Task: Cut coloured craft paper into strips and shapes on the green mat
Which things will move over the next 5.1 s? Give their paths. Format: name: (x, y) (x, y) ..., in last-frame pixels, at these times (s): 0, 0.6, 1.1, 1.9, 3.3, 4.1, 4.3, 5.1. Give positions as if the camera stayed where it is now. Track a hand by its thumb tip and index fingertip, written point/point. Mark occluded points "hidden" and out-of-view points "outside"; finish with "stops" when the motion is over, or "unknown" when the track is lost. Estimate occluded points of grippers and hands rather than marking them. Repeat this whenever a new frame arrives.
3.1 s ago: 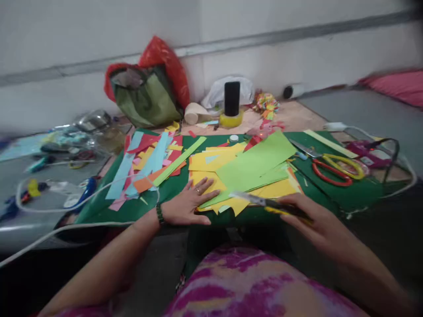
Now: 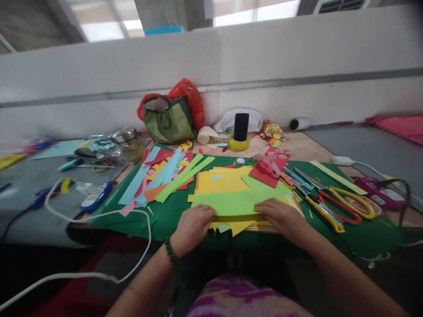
wide light green paper sheet: (235, 203) (233, 201) (234, 198) (231, 189) (243, 204) (231, 206) (240, 205) (245, 205)
left hand: (212, 216)/(215, 220) (202, 200)/(200, 201) (197, 195)/(194, 199) (185, 177)/(194, 170) (201, 200)/(190, 184) (189, 201)/(178, 187) (190, 203)/(180, 188) (187, 204)/(176, 187)
right hand: (264, 210)/(253, 212) (258, 197)/(262, 198) (267, 194)/(271, 196) (276, 184)/(274, 184) (282, 202)/(283, 199) (286, 194)/(294, 184) stops

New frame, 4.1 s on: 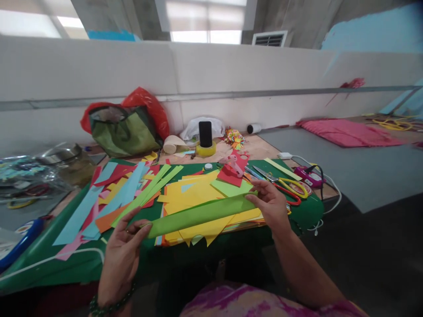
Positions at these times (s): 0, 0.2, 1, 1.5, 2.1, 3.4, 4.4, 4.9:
wide light green paper sheet: (202, 214) (208, 213) (209, 213) (202, 208) (199, 200) (204, 207) stops
left hand: (152, 221)/(140, 207) (153, 222)/(142, 208) (150, 225)/(136, 208) (152, 216)/(140, 201) (151, 206)/(142, 193) (163, 213)/(175, 197) (199, 258)/(200, 215) (199, 256)/(200, 215)
right hand: (245, 193)/(250, 183) (247, 192)/(252, 184) (245, 191)/(252, 184) (240, 186)/(245, 180) (240, 185)/(247, 179) (234, 193)/(231, 189) (236, 192)/(232, 184) (207, 221)/(204, 218)

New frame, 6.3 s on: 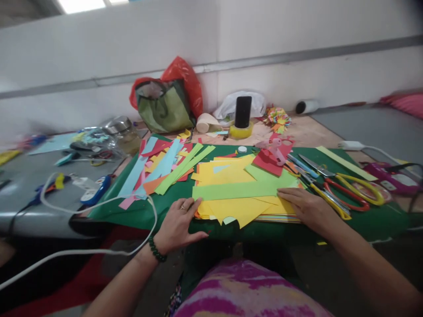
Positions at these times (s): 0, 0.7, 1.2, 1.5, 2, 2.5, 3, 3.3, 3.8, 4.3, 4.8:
yellow and black utility knife: (329, 200) (329, 200) (329, 200) (329, 200) (329, 200) (329, 200) (337, 189) (383, 191) (358, 208) (349, 227) (339, 224)
wide light green paper sheet: (236, 190) (246, 188) (229, 186) (224, 191) (239, 188) (231, 187) (231, 185) (233, 184) (237, 191) (237, 193) (233, 195)
left hand: (207, 234)/(202, 199) (226, 191)/(216, 184) (261, 190)/(256, 174) (261, 190)/(261, 169) (206, 199)/(199, 180) (256, 194)/(247, 180) (252, 193)/(249, 178) (252, 194)/(252, 175) (254, 185)/(251, 188) (254, 188)/(252, 193) (262, 202)/(267, 187)
right hand: (290, 199)/(274, 195) (316, 188)/(313, 183) (322, 190)/(324, 186) (279, 201)/(266, 196) (287, 199)/(276, 196) (316, 188)/(322, 190) (320, 192)/(324, 194) (345, 193)/(351, 191) (341, 217)/(331, 199) (337, 234)/(321, 220) (329, 231)/(317, 218)

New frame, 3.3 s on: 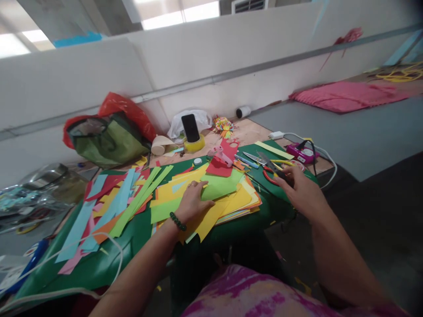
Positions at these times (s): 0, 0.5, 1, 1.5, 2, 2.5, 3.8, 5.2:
yellow and black utility knife: (279, 173) (267, 191) (268, 208) (265, 208) (264, 210) (262, 210) (248, 218) (241, 219)
wide light green paper sheet: (193, 199) (195, 206) (195, 208) (194, 210) (192, 212) (192, 212) hidden (203, 211)
left hand: (212, 202)/(208, 185) (209, 195)/(208, 198) (210, 197)/(210, 202) (219, 208)/(223, 192) (223, 212)/(226, 196) (223, 212)/(226, 196) unknown
right hand: (273, 178)/(278, 175) (273, 199)/(267, 186) (275, 214)/(265, 206) (272, 214)/(263, 205) (270, 215)/(261, 208) (269, 215)/(260, 208) (257, 220)/(246, 213) (253, 218)/(247, 211)

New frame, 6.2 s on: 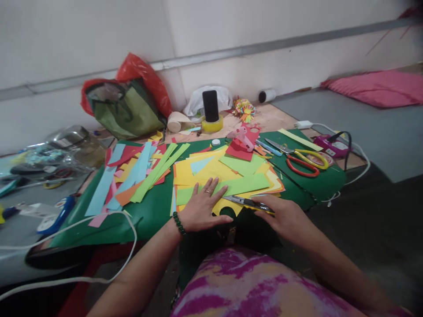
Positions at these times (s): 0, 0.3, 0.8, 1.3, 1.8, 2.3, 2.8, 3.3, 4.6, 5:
yellow and black utility knife: (249, 203) (244, 205) (246, 203) (235, 207) (223, 210) (218, 211) (206, 211) (210, 218) (274, 167) (274, 167)
wide light green paper sheet: hidden hidden (226, 187) (225, 187) (223, 189) (224, 189) (225, 189) (226, 189) (218, 190) (217, 191)
right hand: (259, 209)/(250, 201) (253, 211)/(244, 203) (252, 208)/(245, 200) (242, 212)/(236, 205) (229, 215)/(224, 208) (226, 216)/(220, 210) (213, 217)/(210, 211) (220, 223)/(215, 216) (223, 197)/(226, 190) (228, 197)/(226, 197)

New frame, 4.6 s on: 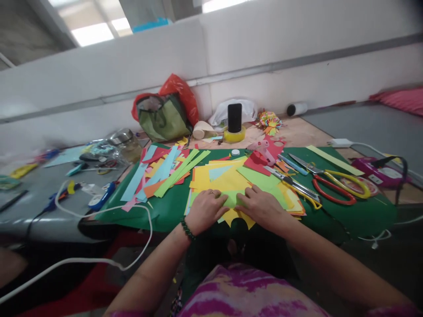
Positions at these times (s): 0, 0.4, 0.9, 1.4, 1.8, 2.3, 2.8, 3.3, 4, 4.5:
wide light green paper sheet: (231, 199) (231, 200) (230, 198) (233, 198) (233, 197) (233, 196) (231, 198) (230, 189) (234, 193) (230, 192)
left hand: (228, 208)/(226, 201) (225, 210)/(225, 199) (218, 202)/(219, 206) (203, 195)/(202, 200) (203, 197)/(198, 198) (204, 199)/(200, 190) (230, 200)/(235, 195) (232, 192)/(238, 179) (200, 186)/(186, 168) (201, 205)/(203, 197)
right hand: (236, 206)/(240, 200) (241, 208)/(240, 207) (246, 207)/(241, 208) (264, 194)/(263, 199) (262, 194)/(261, 188) (265, 196)/(279, 198) (266, 193)/(269, 196) (269, 187)/(262, 185) (284, 187)/(276, 183) (277, 187)/(272, 183)

